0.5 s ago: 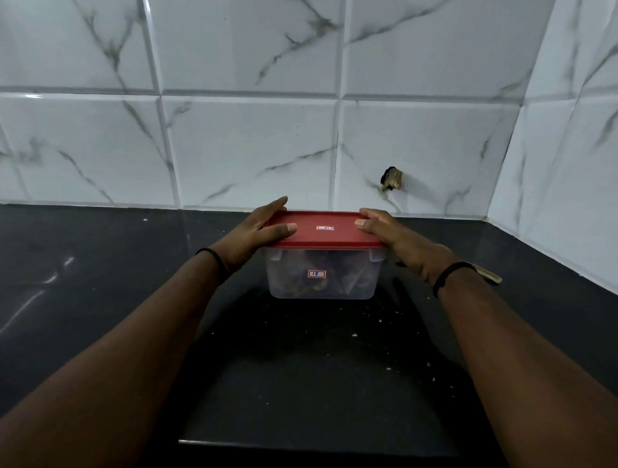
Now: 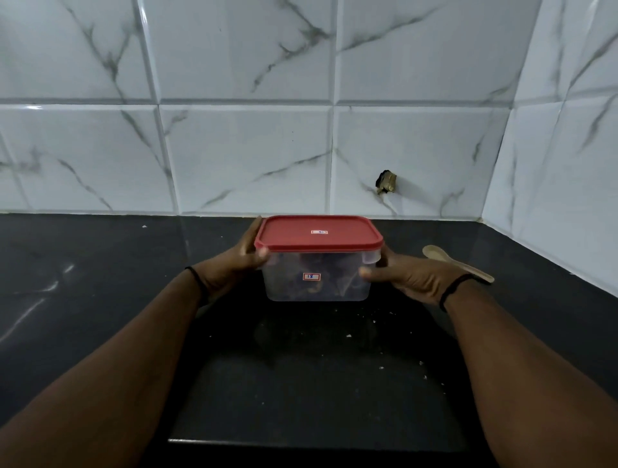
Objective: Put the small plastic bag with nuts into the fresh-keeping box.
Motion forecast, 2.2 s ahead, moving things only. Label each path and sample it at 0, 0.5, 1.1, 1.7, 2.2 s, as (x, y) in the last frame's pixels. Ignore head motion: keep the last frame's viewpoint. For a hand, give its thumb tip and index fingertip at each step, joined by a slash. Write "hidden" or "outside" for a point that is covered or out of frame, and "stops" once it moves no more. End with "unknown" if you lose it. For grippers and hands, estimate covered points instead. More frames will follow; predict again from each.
clear plastic box with red lid: (319, 258) (330, 235) (336, 213) stops
left hand: (278, 258)/(283, 220) (306, 245)/(291, 252) (312, 219)/(305, 222) (312, 232)/(300, 228) (299, 241)/(296, 245)
right hand: (354, 276)/(345, 241) (356, 254)/(372, 246) (358, 226)/(370, 225) (384, 235)/(385, 241) (465, 265)/(461, 259)

